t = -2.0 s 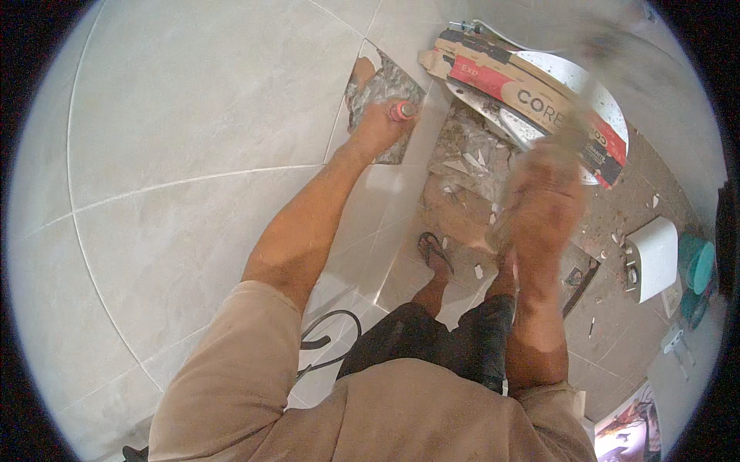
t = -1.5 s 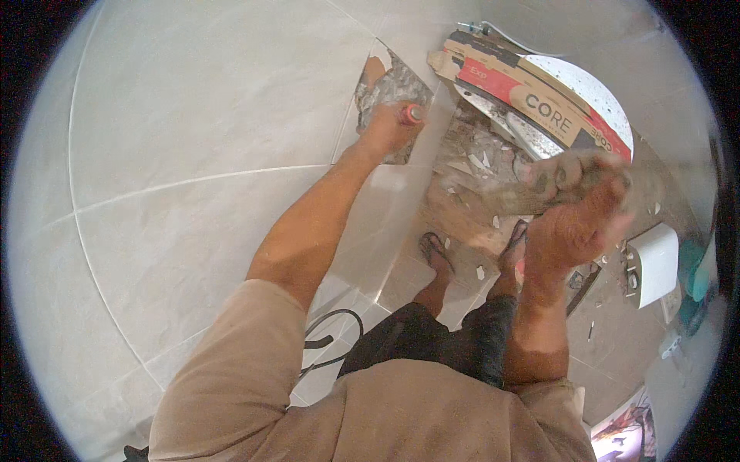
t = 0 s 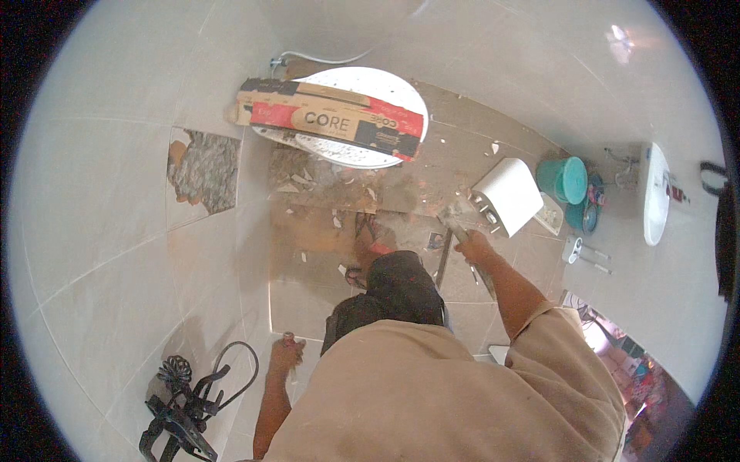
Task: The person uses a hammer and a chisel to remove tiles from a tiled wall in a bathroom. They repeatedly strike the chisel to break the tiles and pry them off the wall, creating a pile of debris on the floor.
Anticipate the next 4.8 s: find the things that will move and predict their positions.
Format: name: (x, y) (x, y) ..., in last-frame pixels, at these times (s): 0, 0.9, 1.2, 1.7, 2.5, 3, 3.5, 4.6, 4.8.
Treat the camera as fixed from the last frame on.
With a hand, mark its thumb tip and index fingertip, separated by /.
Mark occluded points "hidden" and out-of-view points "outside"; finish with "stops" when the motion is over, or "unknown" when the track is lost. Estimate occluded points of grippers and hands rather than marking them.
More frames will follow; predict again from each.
red-handled chisel: (289, 341) (322, 375) (322, 374) (368, 364) (326, 336) (315, 340) (370, 284) (317, 170) (312, 163)
wooden-handled hatchet hammer: (460, 233) (513, 295) (478, 238) (513, 299) (415, 264) (383, 281) (359, 255) (343, 186) (339, 179)
left hand: (303, 342)/(297, 348) (335, 374)/(329, 375) (335, 371)/(334, 376) (385, 365)/(378, 359) (338, 340)/(333, 342) (331, 347)/(332, 348) (363, 254)/(372, 250) (329, 166)/(323, 160) (323, 161)/(316, 154)
right hand: (455, 247)/(463, 244) (492, 308)/(505, 292) (474, 259)/(484, 242) (500, 293)/(506, 296) (428, 286)/(426, 267) (388, 307)/(395, 291) (366, 275)/(362, 253) (368, 149)/(345, 113) (363, 148)/(350, 112)

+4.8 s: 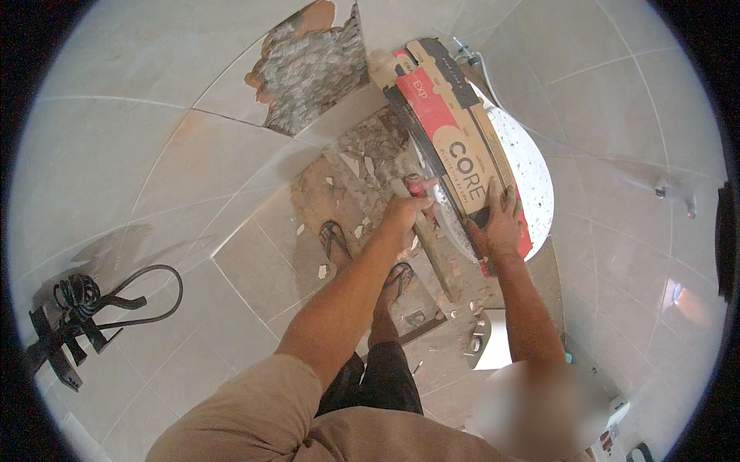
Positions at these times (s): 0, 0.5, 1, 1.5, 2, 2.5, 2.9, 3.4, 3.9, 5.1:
red-handled chisel: (416, 187) (428, 184) (383, 200) (343, 258) (374, 245) (354, 252) (327, 249) (309, 265) (302, 284) (275, 305)
wooden-handled hatchet hammer: (424, 231) (432, 230) (387, 248) (349, 298) (380, 283) (350, 284) (333, 284) (327, 292) (291, 300) (280, 329)
printed cardboard strip (CORE, Exp): (462, 156) (517, 145) (555, 314) (432, 282) (390, 258) (383, 250) (356, 217) (359, 234) (365, 309) (316, 298)
left hand: (430, 199)/(428, 182) (442, 198)/(443, 183) (398, 215)/(400, 207) (356, 267)/(355, 263) (386, 252)/(383, 252) (365, 260)/(363, 258) (339, 252)/(338, 251) (325, 266)/(315, 260) (310, 296)/(302, 278) (291, 314)/(284, 303)
right hand: (470, 224)/(495, 182) (534, 225)/(542, 207) (542, 361)/(545, 361) (464, 333)/(468, 323) (399, 303)/(400, 284) (399, 256)/(408, 251) (370, 244)/(375, 238) (358, 266)/(362, 258) (358, 313)/(361, 307) (325, 328)/(324, 336)

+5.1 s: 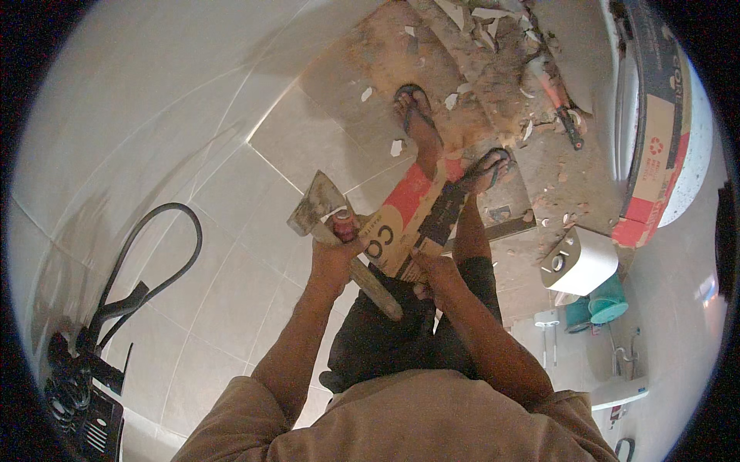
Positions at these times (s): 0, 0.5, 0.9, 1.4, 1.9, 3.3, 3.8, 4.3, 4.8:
red-handled chisel: (343, 225) (348, 222) (399, 195) (431, 184) (427, 191) hidden hidden (429, 56) (485, 60)
wooden-handled hatchet hammer: (353, 263) (356, 258) (401, 237) (427, 234) (437, 240) (455, 122) (441, 116) (448, 106) (494, 113)
printed cardboard strip (CORE, Exp): (410, 217) (446, 219) (489, 186) (499, 206) (496, 196) (523, 113) (491, 92) (508, 97) (508, 97)
left hand: (368, 239)/(356, 221) (376, 240)/(365, 220) (421, 212)/(414, 193) (451, 204)/(448, 195) (447, 211)/(438, 191) (488, 88)/(478, 84) (477, 75)/(467, 68) (447, 66)/(440, 62) (504, 73)/(495, 61)
right hand: (415, 253)/(411, 258) (441, 250)/(429, 236) (482, 231)/(488, 216) (506, 236)/(496, 219) (496, 231)/(496, 217) (552, 140)/(558, 140) (556, 132)/(558, 129) (573, 138)/(574, 131) (500, 148)/(493, 134)

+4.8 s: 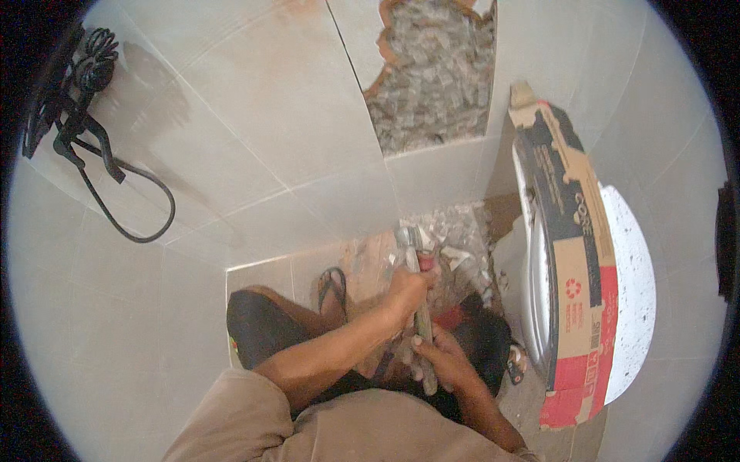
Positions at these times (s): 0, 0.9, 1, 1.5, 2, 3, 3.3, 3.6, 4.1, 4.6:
red-handled chisel: (425, 261) (509, 67) (500, 54) (478, 26) (461, 1) (453, 22) (453, 38) (467, 19) (463, 15) (450, 14)
wooden-handled hatchet hammer: (420, 310) (510, 221) (505, 227) (484, 210) (550, 114) (611, 111) (512, 97) (624, 152) (533, 109) (548, 125)
left hand: (437, 273)/(435, 266) (511, 80)/(500, 61) (505, 69)/(495, 52) (485, 41)/(479, 29) (477, 31)/(464, 15) (462, 44)/(452, 33) (467, 55)/(458, 42) (470, 45)/(466, 32) (462, 40)/(450, 31) (461, 38)/(455, 26)
right hand: (415, 342)/(414, 334) (484, 245)/(493, 231) (483, 251)/(492, 237) (475, 233)/(481, 221) (550, 101)/(544, 109) (603, 97)/(591, 100) (523, 99)/(527, 110) (603, 98)/(582, 96) (563, 97)/(557, 114) (557, 88)/(550, 112)

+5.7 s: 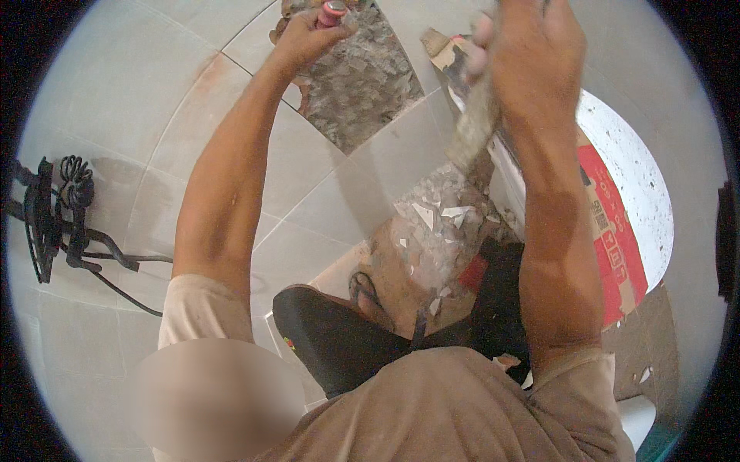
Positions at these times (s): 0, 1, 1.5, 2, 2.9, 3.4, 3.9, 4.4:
red-handled chisel: (331, 13) (362, 45) (343, 40) (338, 42) (333, 43) (339, 39) (347, 40) (364, 28)
wooden-handled hatchet hammer: (509, 64) (478, 120) (442, 80) (488, 69) (513, 76) (558, 81) (452, 87) (445, 94)
left hand: (345, 33)/(345, 26) (367, 53)/(362, 45) (359, 39)/(348, 37) (355, 41)/(346, 35) (352, 44)/(342, 39) (359, 40)/(349, 38) (360, 43)/(352, 36) (361, 39)/(357, 35)
right hand: outside (477, 125)/(471, 130) (445, 87)/(447, 85) (471, 63)/(462, 65) (476, 47)/(468, 53) (508, 47)/(491, 56) (442, 85)/(446, 92) (428, 97)/(430, 105)

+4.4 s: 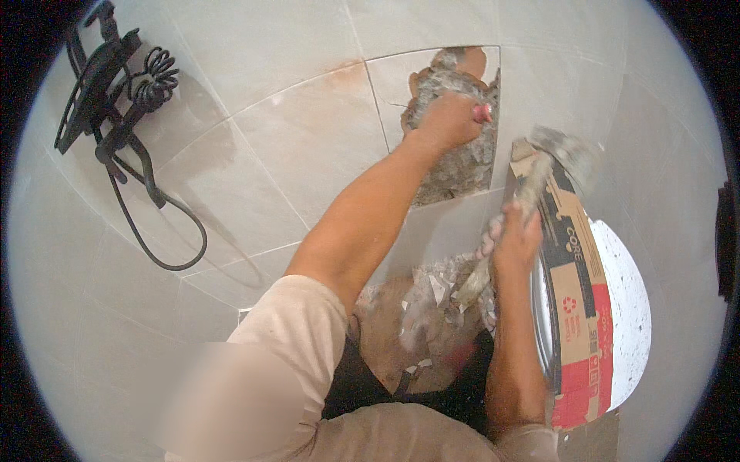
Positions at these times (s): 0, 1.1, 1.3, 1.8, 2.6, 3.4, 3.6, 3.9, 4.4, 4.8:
red-handled chisel: (481, 112) (467, 173) (476, 173) (451, 184) (287, 158) (340, 153) (381, 146) (390, 139) (430, 187) (449, 230)
wooden-handled hatchet hammer: (523, 206) (529, 268) (521, 260) (478, 255) (430, 161) (474, 250) (476, 313) (479, 355) (472, 351) (470, 349)
broken tile shard: hidden (391, 125) (391, 125) (391, 125) (391, 125) (391, 125) (391, 125) (401, 124) (445, 210) hidden
left hand: (474, 120)/(472, 114) (469, 174)/(467, 165) (485, 173)/(470, 164) (467, 175)/(446, 171) (307, 132)/(307, 154) (360, 147)/(354, 141) (392, 149)/(380, 117) (401, 144)/(390, 118) (446, 200)/(433, 190) (460, 248)/(448, 236)
right hand: (510, 202)/(505, 208) (515, 283)/(506, 282) (507, 274)/(510, 267) (472, 270)/(470, 263) (427, 181)/(439, 182) (466, 261)/(472, 263) (469, 316)/(479, 314) (476, 374)/(489, 371) (472, 371)/(485, 368) (472, 372)/(484, 368)

